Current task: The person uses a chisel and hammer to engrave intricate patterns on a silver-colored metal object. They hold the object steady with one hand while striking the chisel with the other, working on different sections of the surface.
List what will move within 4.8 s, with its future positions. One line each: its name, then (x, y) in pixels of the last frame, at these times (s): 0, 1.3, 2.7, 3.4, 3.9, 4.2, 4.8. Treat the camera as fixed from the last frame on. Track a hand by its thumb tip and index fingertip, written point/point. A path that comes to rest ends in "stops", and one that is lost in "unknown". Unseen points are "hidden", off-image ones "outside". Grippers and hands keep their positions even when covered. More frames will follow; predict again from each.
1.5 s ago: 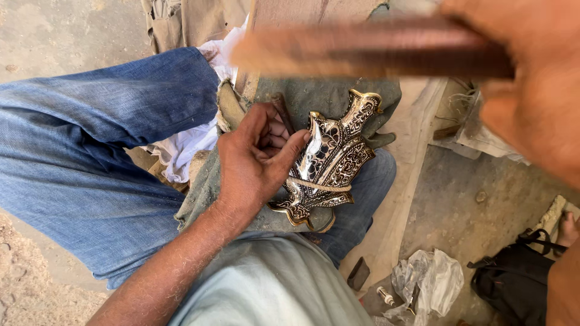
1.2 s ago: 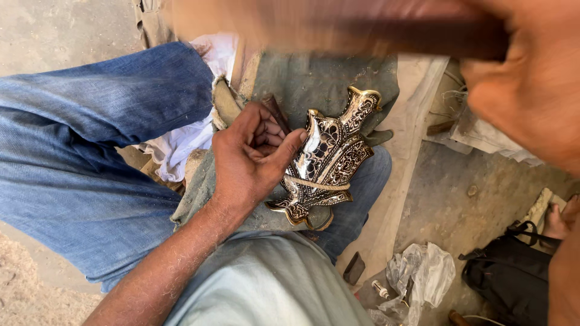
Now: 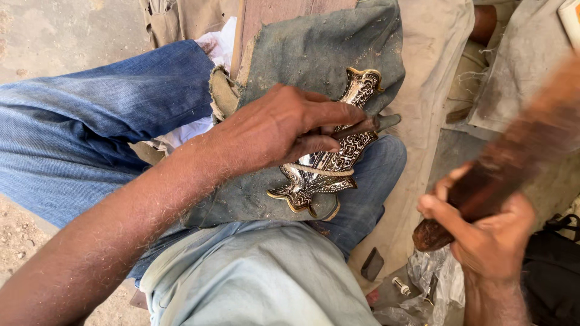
wooden mallet stick: (507, 158) (491, 221) (475, 222) (424, 80) (452, 67) (417, 110) (486, 85)
small metal chisel: (352, 129) (355, 148) (354, 102) (310, 103) (315, 103) (319, 106) (323, 112)
left hand: (339, 150)/(364, 114) (347, 162)/(380, 146) (345, 129)/(359, 99) (317, 132)/(311, 91) (318, 129)/(315, 91) (320, 130)/(322, 92) (322, 137)/(331, 101)
right hand: (428, 198)/(452, 180) (408, 205)/(426, 205) (396, 205)/(417, 200) (478, 140)/(482, 93) (471, 128)/(471, 88) (463, 150)/(456, 116) (454, 148)/(458, 116)

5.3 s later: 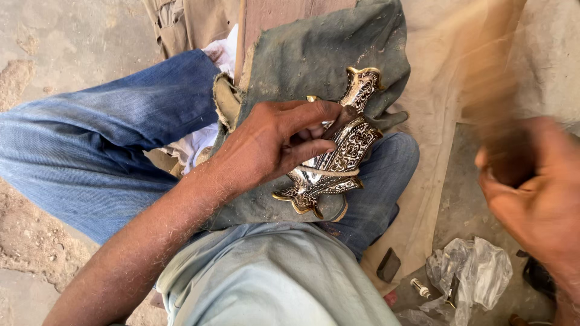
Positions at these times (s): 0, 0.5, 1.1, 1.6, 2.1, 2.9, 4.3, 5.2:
wooden mallet stick: (497, 95) (434, 139) (537, 105) (554, 165) (566, 42) (578, 40) (424, 51) (477, 114)
small metal chisel: (337, 125) (337, 132) (341, 133) (319, 107) (306, 111) (303, 113) (295, 115) (342, 130)
left hand: (334, 150)/(345, 113) (333, 152)/(348, 114) (333, 155)/(351, 120) (323, 138)/(313, 115) (315, 136)/(301, 121) (320, 135)/(294, 125) (317, 127)/(292, 124) (334, 152)/(343, 117)
right hand: (473, 166)/(485, 138) (486, 176)/(479, 145) (476, 168)/(497, 151) (502, 157)/(535, 141) (488, 71)/(500, 27) (514, 82)/(507, 30) (508, 102)/(509, 44) (467, 185)/(493, 163)

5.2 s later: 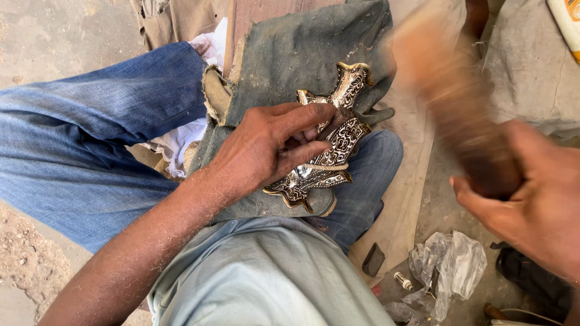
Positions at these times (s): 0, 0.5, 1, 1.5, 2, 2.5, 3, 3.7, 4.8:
wooden mallet stick: (458, 113) (423, 146) (428, 146) (519, 151) (434, 178) (432, 171) (539, 80) (536, 111) hidden
small metal chisel: (333, 126) (332, 132) (336, 138) (344, 143) (344, 148) (344, 150) (310, 107) (320, 118) (289, 143)
left hand: (325, 148)/(334, 113) (325, 154)/(340, 116) (330, 160)/(346, 126) (331, 165)/(348, 130) (333, 166)/(355, 136) (336, 162)/(363, 136) (317, 135)/(308, 109) (318, 142)/(319, 112) (304, 184)/(285, 112)
right hand: (450, 180)/(474, 159) (442, 189)/(462, 182) (441, 204)/(462, 186) (442, 204)/(458, 196) (439, 217)/(459, 200) (431, 225)/(449, 205) (483, 151)/(497, 120) (469, 153)/(475, 138) (328, 168)/(331, 144)

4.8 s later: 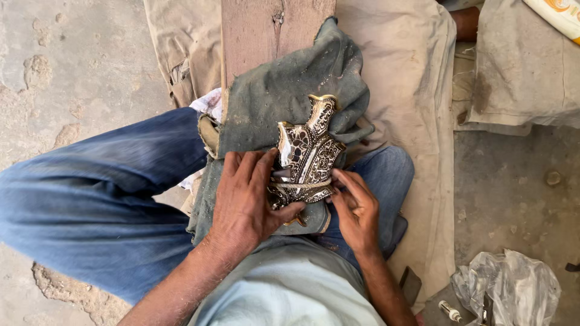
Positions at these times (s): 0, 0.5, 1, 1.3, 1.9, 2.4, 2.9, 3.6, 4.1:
wooden mallet stick: hidden hidden hidden hidden (433, 155) (485, 49) (430, 25) (388, 54) (459, 3)
small metal chisel: (282, 173) (283, 171) (274, 185) (280, 126) (299, 89) (297, 85) (295, 85) stops
left hand: (302, 208)/(274, 146) (300, 207)/(274, 145) (283, 195)/(274, 152) (264, 144)/(282, 120) (302, 117)/(298, 92) (302, 113)/(298, 80) (304, 114)/(284, 91) (304, 113)/(290, 84) (303, 111)/(291, 78)
right hand: (334, 192)/(334, 169) (325, 190)/(325, 170) (323, 179)/(322, 168) (322, 166)/(323, 144) (413, 176)/(425, 147) (440, 126)/(451, 93) (455, 74)/(442, 18) (446, 74)/(402, 44) (424, 50)/(401, 20)

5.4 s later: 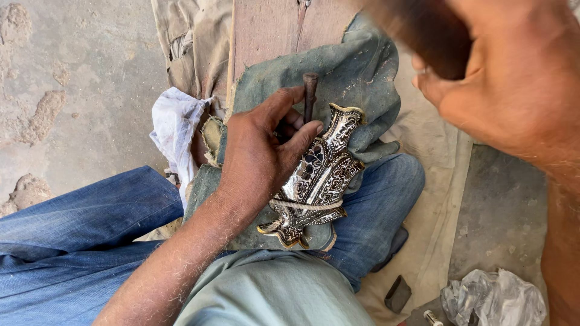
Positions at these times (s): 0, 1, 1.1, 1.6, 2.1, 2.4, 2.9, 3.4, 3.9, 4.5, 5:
wooden mallet stick: (426, 32) (397, 80) (441, 73) (461, 235) (443, 246) (503, 311) (418, 223) (544, 98) (445, 102) (444, 125) (536, 107)
small metal chisel: (309, 98) (315, 109) (339, 111) (372, 163) (365, 173) (366, 180) (319, 124) (317, 120) (322, 119) (325, 127) (326, 133)
left hand: (317, 131)/(307, 94) (322, 132)/(317, 96) (335, 142)/(341, 102) (340, 178)/(385, 155) (339, 185)/(382, 169) (339, 184)/(373, 175) (312, 151)/(324, 118) (318, 149)/(320, 108) (321, 147)/(325, 104) (318, 156)/(329, 111) (320, 160)/(335, 120)
right hand: (419, 73)/(406, 26) (463, 132)/(436, 73) (445, 141)/(465, 70) (395, 270)/(419, 246) (407, 269)/(433, 258) (436, 264)/(440, 270) (388, 240)/(400, 219) (471, 178)/(490, 145) (490, 167)/(486, 122) (477, 179)/(484, 139) (469, 181)/(491, 157)

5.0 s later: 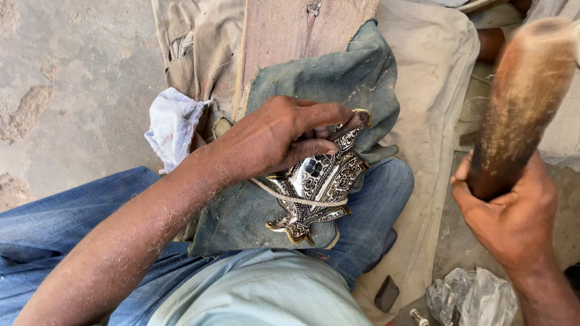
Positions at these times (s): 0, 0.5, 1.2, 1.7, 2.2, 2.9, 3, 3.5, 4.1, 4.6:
wooden mallet stick: (517, 113) (435, 157) (442, 151) (525, 166) (512, 193) (427, 158) (492, 164) (429, 59) (369, 66) (327, 33)
small metal chisel: (345, 128) (350, 137) (350, 143) (352, 141) (362, 141) (354, 124) (337, 94) (289, 111) (291, 101) (290, 98)
left hand: (338, 153)/(354, 116) (336, 155)/(360, 121) (339, 161)/(364, 129) (343, 162)/(355, 132) (343, 160)/(369, 129) (355, 149)/(376, 118) (333, 129)/(337, 92) (311, 124)/(286, 119) (308, 118)/(291, 103) (309, 118)/(293, 93)
right hand: (461, 176)/(481, 155) (467, 188)/(469, 169) (460, 184)/(471, 167) (445, 183)/(457, 184) (439, 190)/(461, 188) (419, 192)/(433, 181) (422, 184)/(441, 176) (469, 110)/(486, 51) (446, 80)/(406, 23) (411, 62)/(388, 24)

